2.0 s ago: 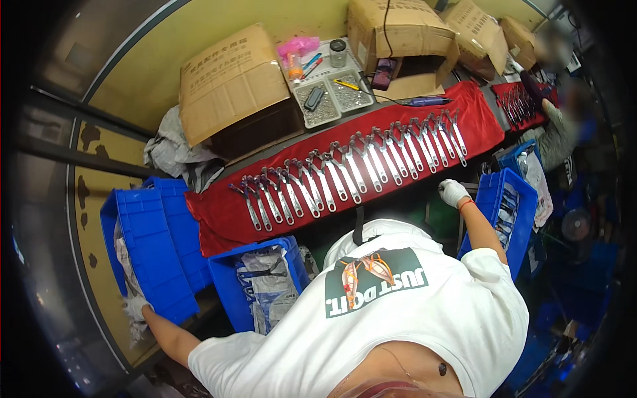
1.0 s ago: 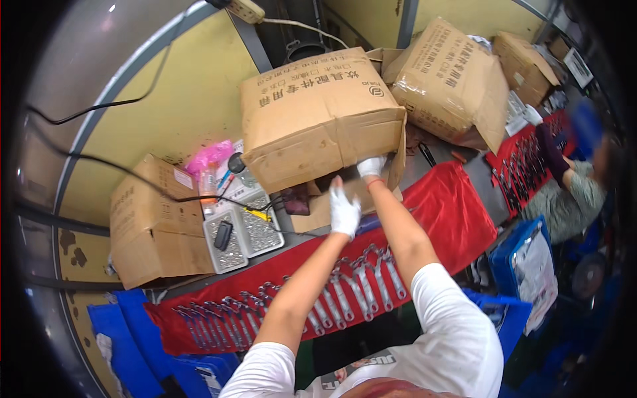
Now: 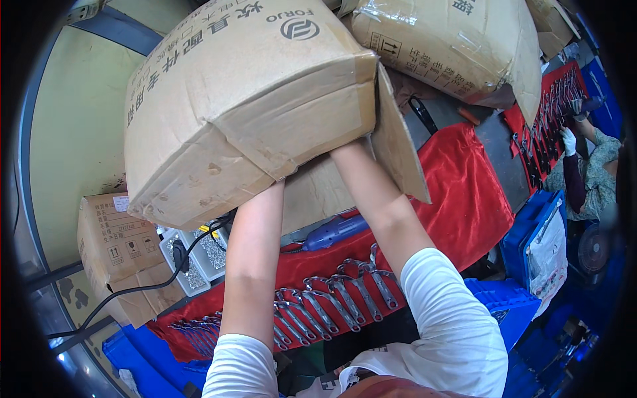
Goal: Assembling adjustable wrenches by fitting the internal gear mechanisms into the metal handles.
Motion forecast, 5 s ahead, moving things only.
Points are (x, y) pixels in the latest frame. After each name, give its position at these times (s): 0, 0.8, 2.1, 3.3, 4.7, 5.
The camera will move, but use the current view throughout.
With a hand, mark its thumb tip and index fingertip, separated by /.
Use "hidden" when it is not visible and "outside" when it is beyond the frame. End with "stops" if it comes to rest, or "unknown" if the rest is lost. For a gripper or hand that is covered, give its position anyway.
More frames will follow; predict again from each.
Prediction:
bunch of black handles: hidden (330, 178) (244, 319) (258, 319) stops
right hand: (304, 105)/(316, 92) (297, 130)/(300, 114) (269, 335)/(253, 327) (307, 109)/(313, 83) unknown

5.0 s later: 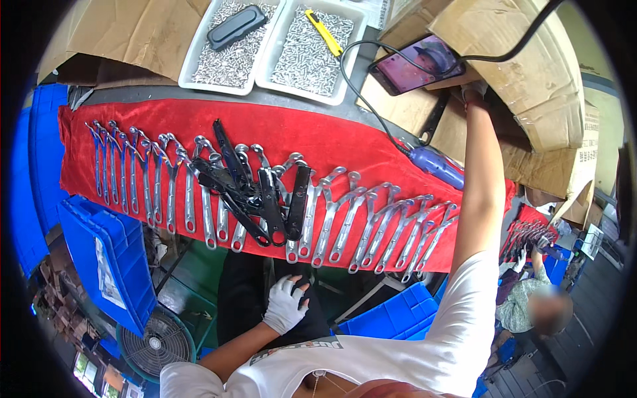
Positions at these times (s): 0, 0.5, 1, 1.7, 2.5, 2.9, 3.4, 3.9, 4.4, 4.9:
bunch of black handles: hidden (488, 139) (301, 228) hidden hidden (157, 181) stops
black plastic handle: hidden hidden hidden hidden (226, 206) (179, 269) (96, 154) (98, 158) (95, 165) (97, 168)
black plastic handle: hidden hidden hidden hidden (276, 216) (216, 268) (155, 228) (116, 182) (111, 178) (111, 175)
left hand: (307, 302)/(308, 286) (292, 298)/(291, 283) (248, 310)/(246, 298) (232, 257)/(229, 250) (234, 212)/(231, 211) (200, 274)/(195, 268) (107, 164)/(97, 156) (118, 181)/(107, 154) (112, 202)/(110, 182) (114, 189)/(113, 186)

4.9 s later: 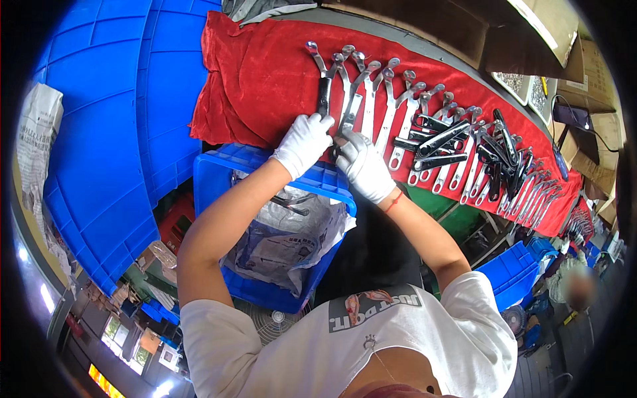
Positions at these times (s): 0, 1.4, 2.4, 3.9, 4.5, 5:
black plastic handle: (443, 137) (443, 137) (435, 137) (365, 116) (363, 121) (363, 108)
black plastic handle: (441, 161) (441, 161) (445, 164) (385, 126) (382, 128) (383, 132)
left hand: (326, 139)/(323, 136) (336, 154)/(340, 141) (416, 156)/(406, 152) (366, 152)/(364, 125) (362, 148)/(357, 142) (356, 149)/(357, 141)
right hand: (344, 160)/(342, 150) (350, 166)/(348, 155) (422, 177)/(419, 163) (391, 178)/(388, 165) (382, 175)/(378, 163) (378, 174)/(376, 163)

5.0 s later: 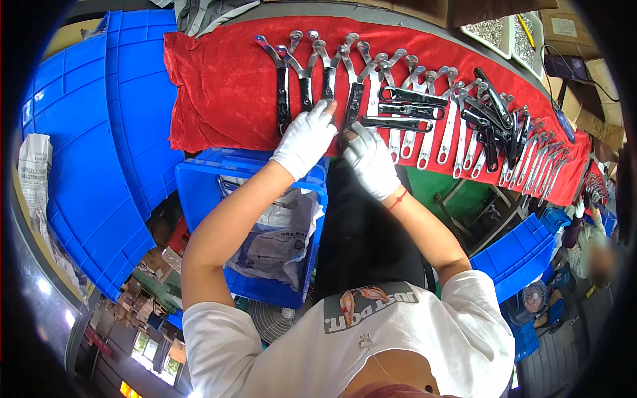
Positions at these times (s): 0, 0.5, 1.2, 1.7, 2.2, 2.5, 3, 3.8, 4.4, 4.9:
black plastic handle: (396, 123) (396, 123) (396, 123) (396, 123) (396, 123) (396, 123) (396, 123) (396, 123) (384, 113) (368, 139)
gray plastic stool: hidden hidden hidden (414, 231) (408, 238) (422, 201) (436, 188) (436, 202) stops
left hand: (327, 135)/(327, 127) (334, 137)/(334, 132) (375, 198)/(375, 189) (421, 244)/(415, 241) (421, 238)/(416, 239) (437, 215)/(423, 195) (424, 180)/(415, 167) (384, 227)/(380, 230) (423, 123)/(412, 114) (344, 158)/(345, 154)
right hand: (353, 157)/(349, 146) (349, 159)/(346, 148) (389, 152)/(387, 144) (495, 177)/(494, 172) (507, 199)/(508, 200) (488, 196)/(488, 194) (474, 209)/(479, 201) (469, 231)/(465, 232) (448, 119)/(450, 110) (403, 76)/(399, 67)

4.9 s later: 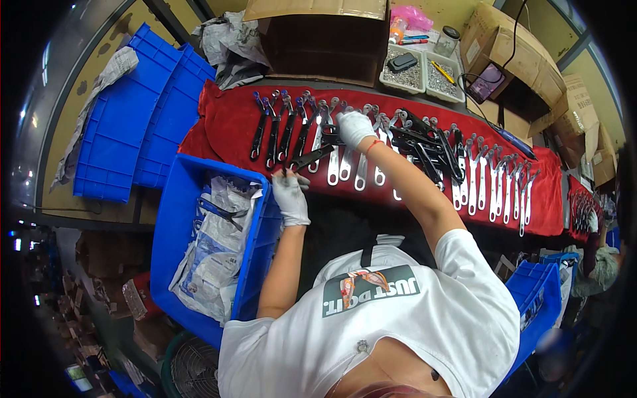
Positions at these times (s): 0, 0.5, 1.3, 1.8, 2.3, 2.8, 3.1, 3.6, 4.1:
black plastic handle: (311, 157) (320, 164) (318, 148) (317, 149) (316, 148) stops
black plastic handle: (334, 137) (340, 140) (334, 154) stops
black plastic handle: hidden hidden hidden hidden hidden hidden (391, 121) (370, 142) (347, 145)
left hand: (290, 167)/(293, 170) (313, 184)/(318, 188) (312, 168)/(303, 169) (315, 179)/(312, 174) (315, 178)/(314, 172) (331, 195)/(331, 182) (331, 193)/(328, 186) (331, 190)/(331, 183) (325, 189)/(325, 181)
right hand: (346, 126)/(344, 122) (353, 139)/(359, 127) (335, 157)/(347, 150) (338, 191)/(339, 188) (335, 188)/(335, 186) (358, 158)/(362, 150) (387, 137)/(386, 129) (373, 161)/(375, 151) (343, 182)/(344, 175)

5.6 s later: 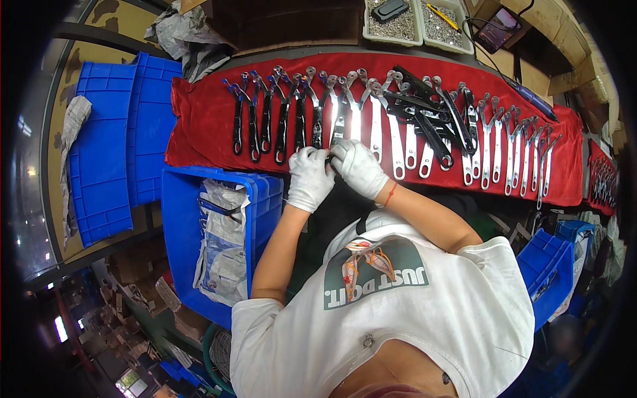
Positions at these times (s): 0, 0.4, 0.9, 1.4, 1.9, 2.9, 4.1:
black plastic handle: (434, 139) (434, 139) (434, 139) (431, 138) (424, 167) (353, 140) (353, 138)
black plastic handle: hidden hidden hidden hidden hidden (415, 115) (374, 132)
left hand: (329, 166)/(327, 154) (323, 167)/(322, 157) (328, 172)/(329, 158) (374, 157)/(373, 141) (415, 176)/(427, 156) (351, 176)/(349, 167) (353, 177)/(353, 168)
right hand: (338, 164)/(337, 157) (331, 167)/(332, 158) (338, 165)/(335, 156) (440, 159)/(451, 150) (432, 171)/(435, 163) (425, 141)/(427, 132) (381, 166)/(380, 161)

